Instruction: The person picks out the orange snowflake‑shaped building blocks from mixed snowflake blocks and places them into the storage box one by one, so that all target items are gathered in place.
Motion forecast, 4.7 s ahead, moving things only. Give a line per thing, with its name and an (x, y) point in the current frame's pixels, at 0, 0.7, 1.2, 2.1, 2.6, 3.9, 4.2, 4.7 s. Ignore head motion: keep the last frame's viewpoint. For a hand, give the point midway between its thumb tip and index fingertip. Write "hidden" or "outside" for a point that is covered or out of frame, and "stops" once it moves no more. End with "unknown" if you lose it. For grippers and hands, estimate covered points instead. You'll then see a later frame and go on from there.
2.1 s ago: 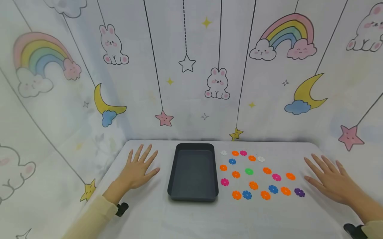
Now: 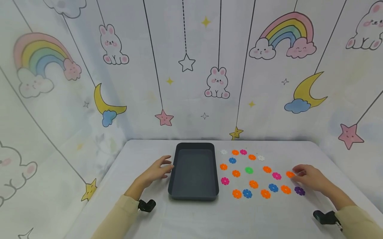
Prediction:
orange snowflake block: (291, 175) (291, 174) (288, 174) (265, 169) (252, 170) (210, 171) (205, 174) (195, 179)
right hand: (295, 175) (295, 175) (293, 174) (268, 169) (255, 169) (214, 171) (208, 174) (197, 179)

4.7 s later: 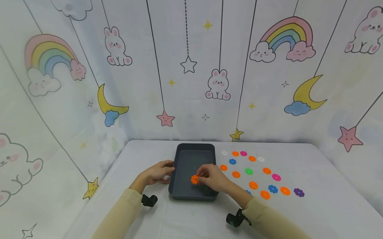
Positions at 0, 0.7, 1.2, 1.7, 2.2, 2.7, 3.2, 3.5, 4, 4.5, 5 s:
orange snowflake block: (195, 179) (182, 182) (180, 184) stops
right hand: (198, 179) (185, 182) (183, 185) (184, 184) (198, 182) (225, 179) (260, 167) (268, 167) (269, 171) (270, 171) (266, 167)

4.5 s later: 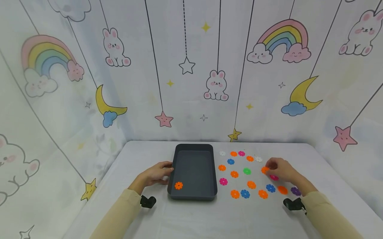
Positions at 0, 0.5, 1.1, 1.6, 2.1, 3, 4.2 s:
orange snowflake block: (265, 171) (261, 167) (248, 163) (237, 164) (219, 167) (193, 181) (189, 184)
right hand: (267, 171) (264, 166) (250, 162) (239, 164) (222, 167) (195, 180) (191, 184)

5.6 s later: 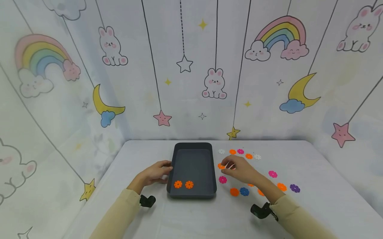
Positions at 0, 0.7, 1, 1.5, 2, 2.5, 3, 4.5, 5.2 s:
orange snowflake block: (249, 156) (249, 156) (249, 156) (249, 156) (249, 157) (247, 158) (236, 160) (207, 169) (197, 171)
right hand: (223, 169) (251, 154) (251, 156) (253, 157) (253, 157) (251, 157) (241, 159) (210, 168) (199, 171)

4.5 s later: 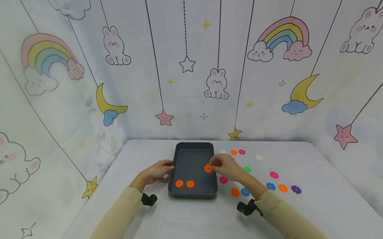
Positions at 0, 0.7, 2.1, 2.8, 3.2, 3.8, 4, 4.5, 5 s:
orange snowflake block: (208, 169) (198, 171) (197, 175) stops
orange snowflake block: (234, 172) (234, 172) (234, 172) (234, 172) (234, 172) (234, 171) (234, 171) (233, 171) (223, 170)
right hand: (211, 168) (201, 171) (200, 174) (228, 163) (237, 170) (236, 174) (236, 173) (236, 170) (226, 169)

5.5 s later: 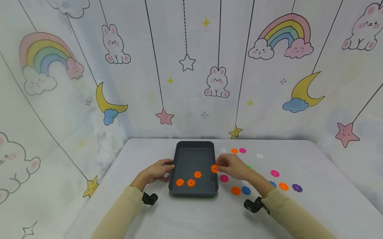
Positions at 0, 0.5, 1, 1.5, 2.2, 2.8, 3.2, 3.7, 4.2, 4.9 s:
orange snowflake block: (214, 169) (210, 170) (206, 176) (203, 181) (203, 185) stops
right hand: (218, 168) (212, 170) (208, 175) (205, 181) (204, 183) (213, 174) (231, 165) (229, 166) (226, 166) (229, 165)

